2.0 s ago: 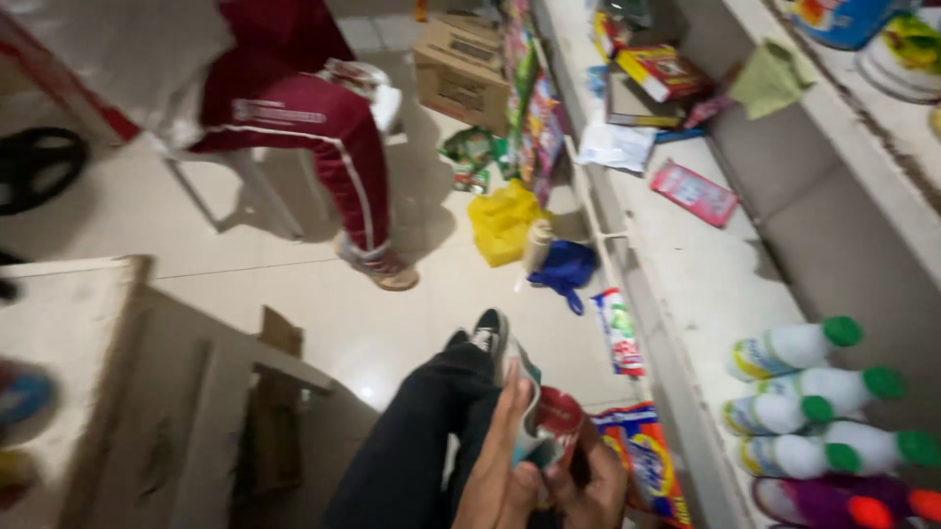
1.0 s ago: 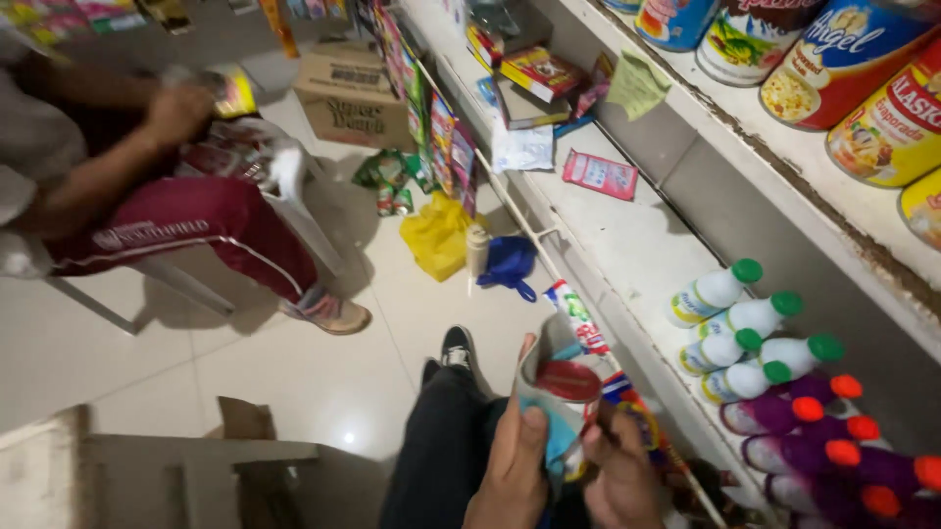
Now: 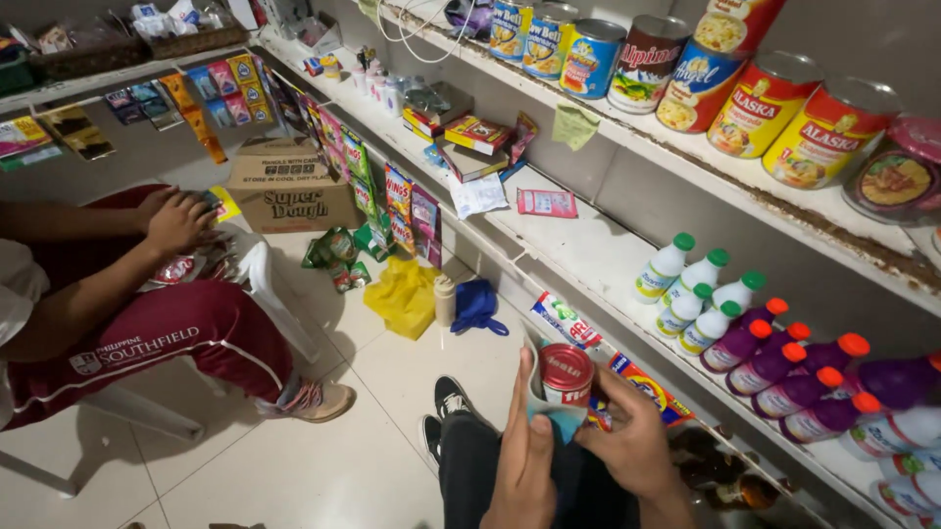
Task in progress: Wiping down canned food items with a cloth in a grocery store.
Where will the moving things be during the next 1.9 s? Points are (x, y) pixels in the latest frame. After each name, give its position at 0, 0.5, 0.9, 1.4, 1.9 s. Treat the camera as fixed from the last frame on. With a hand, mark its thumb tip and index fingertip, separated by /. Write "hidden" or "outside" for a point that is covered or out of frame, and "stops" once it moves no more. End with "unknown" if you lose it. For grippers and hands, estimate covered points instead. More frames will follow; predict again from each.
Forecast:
red and white food can: (565, 378) (572, 391) (603, 380) (597, 380) (594, 375)
blue and grey cloth: (550, 411) (544, 424) (574, 424) (568, 430) (551, 408)
left hand: (541, 416)/(531, 358) (534, 426)/(532, 360) (561, 425)/(572, 365) (574, 437)/(571, 376) (555, 448)/(554, 385)
right hand: (562, 438)/(576, 358) (572, 445)/(579, 382) (602, 421)/(622, 367) (596, 420)/(624, 358) (589, 421)/(612, 363)

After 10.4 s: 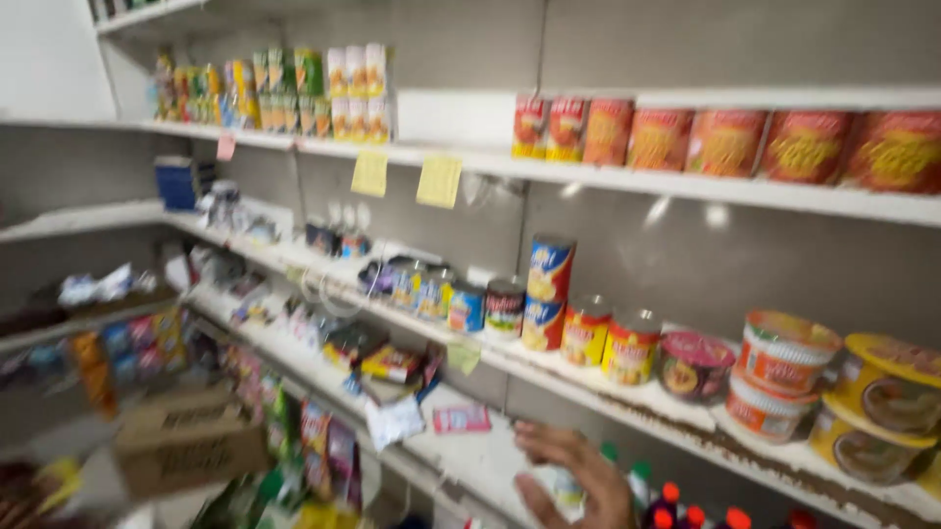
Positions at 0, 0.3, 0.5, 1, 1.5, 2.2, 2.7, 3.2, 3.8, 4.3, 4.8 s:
right hand: (522, 484)/(523, 445) outside outside unknown

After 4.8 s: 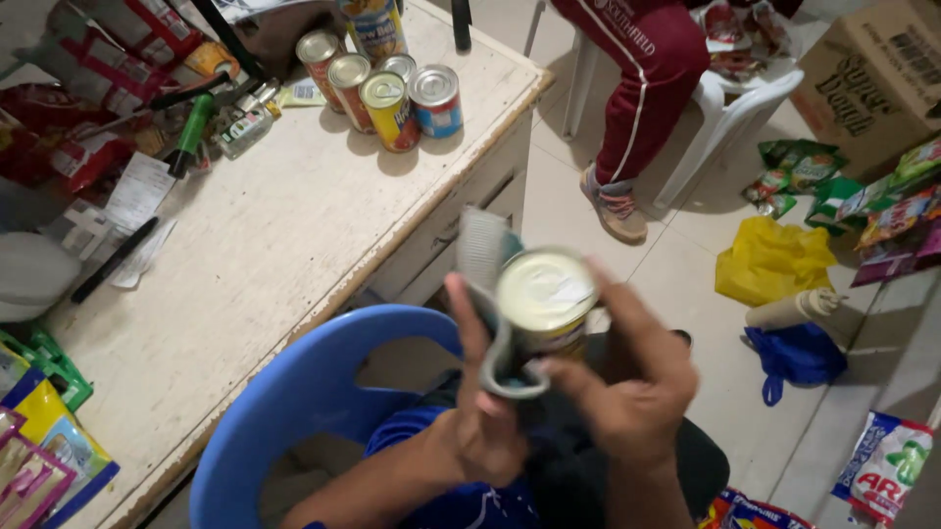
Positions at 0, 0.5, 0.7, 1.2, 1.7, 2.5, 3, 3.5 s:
blue and grey cloth: (491, 301) (560, 280) (726, 322) (837, 430) (777, 370) (774, 354) (771, 377) (805, 382)
yellow Argentina pull-tab can: (545, 306) (605, 303) (781, 315) (889, 465) (784, 399) (799, 392) (801, 410) (805, 427)
left hand: (494, 392)/(454, 285) (548, 354)/(540, 246) (694, 372)/(726, 273) (801, 451)/(864, 389) (749, 369)/(809, 352) (732, 366)/(797, 333) (749, 371)/(824, 349) (760, 383)/(841, 361)
right hand: (539, 369)/(590, 271) (580, 370)/(649, 277) (720, 381)/(812, 327) (784, 492)/(909, 513) (702, 427)/(817, 443) (718, 421)/(804, 430) (711, 442)/(800, 453) (712, 462)/(789, 457)

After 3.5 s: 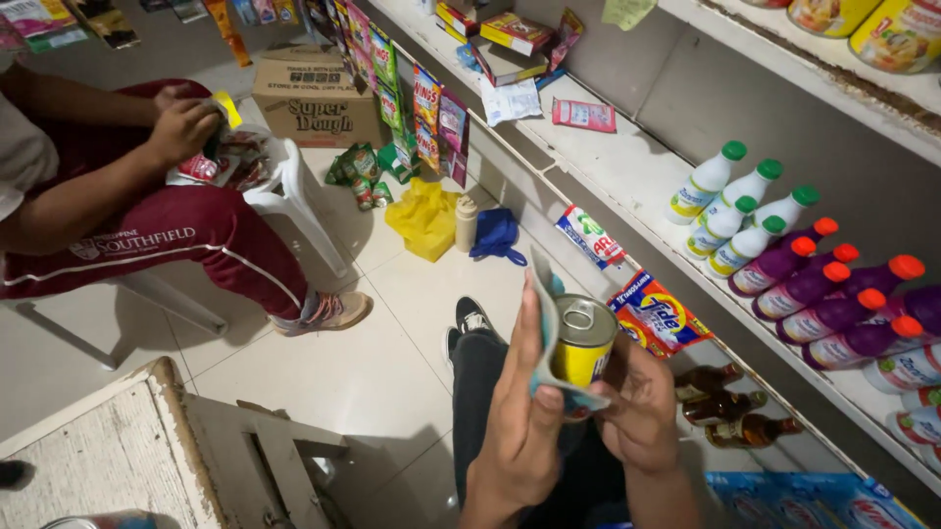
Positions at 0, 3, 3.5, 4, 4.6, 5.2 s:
blue and grey cloth: (550, 338) (532, 374) (525, 375) (537, 374) (562, 346) (522, 360)
yellow Argentina pull-tab can: (581, 341) (596, 363) (586, 364) (595, 366) (621, 341) (573, 361)
right hand: (589, 394)/(588, 326) (536, 412)/(566, 331) (528, 414)/(556, 335) (539, 415)/(565, 340) (589, 383)/(601, 319) (563, 398)/(571, 329)

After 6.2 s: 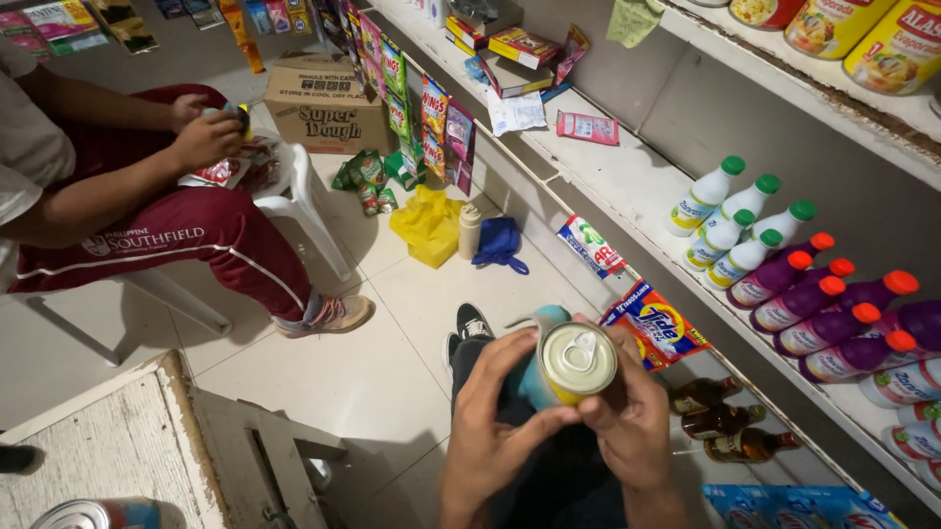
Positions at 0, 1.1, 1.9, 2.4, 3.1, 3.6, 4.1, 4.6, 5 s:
blue and grey cloth: (535, 367) (522, 406) (548, 401) (549, 416) (536, 407) (545, 401) (550, 401) stops
yellow Argentina pull-tab can: (575, 364) (534, 373) (551, 353) (543, 371) (525, 361) (540, 358) (545, 357) stops
left hand: (579, 418)/(541, 339) (510, 415)/(516, 323) (551, 392)/(513, 317) (553, 405)/(512, 322) (547, 390)/(499, 324) (561, 391)/(509, 319) (562, 392)/(516, 318) (560, 387)/(523, 320) (560, 388)/(524, 320)
right hand: (580, 401)/(575, 329) (552, 432)/(559, 351) (560, 408)/(581, 335) (555, 426)/(564, 352) (546, 416)/(552, 344) (550, 418)/(562, 343) (551, 417)/(568, 343) (558, 406)/(577, 339) (558, 405)/(579, 338)

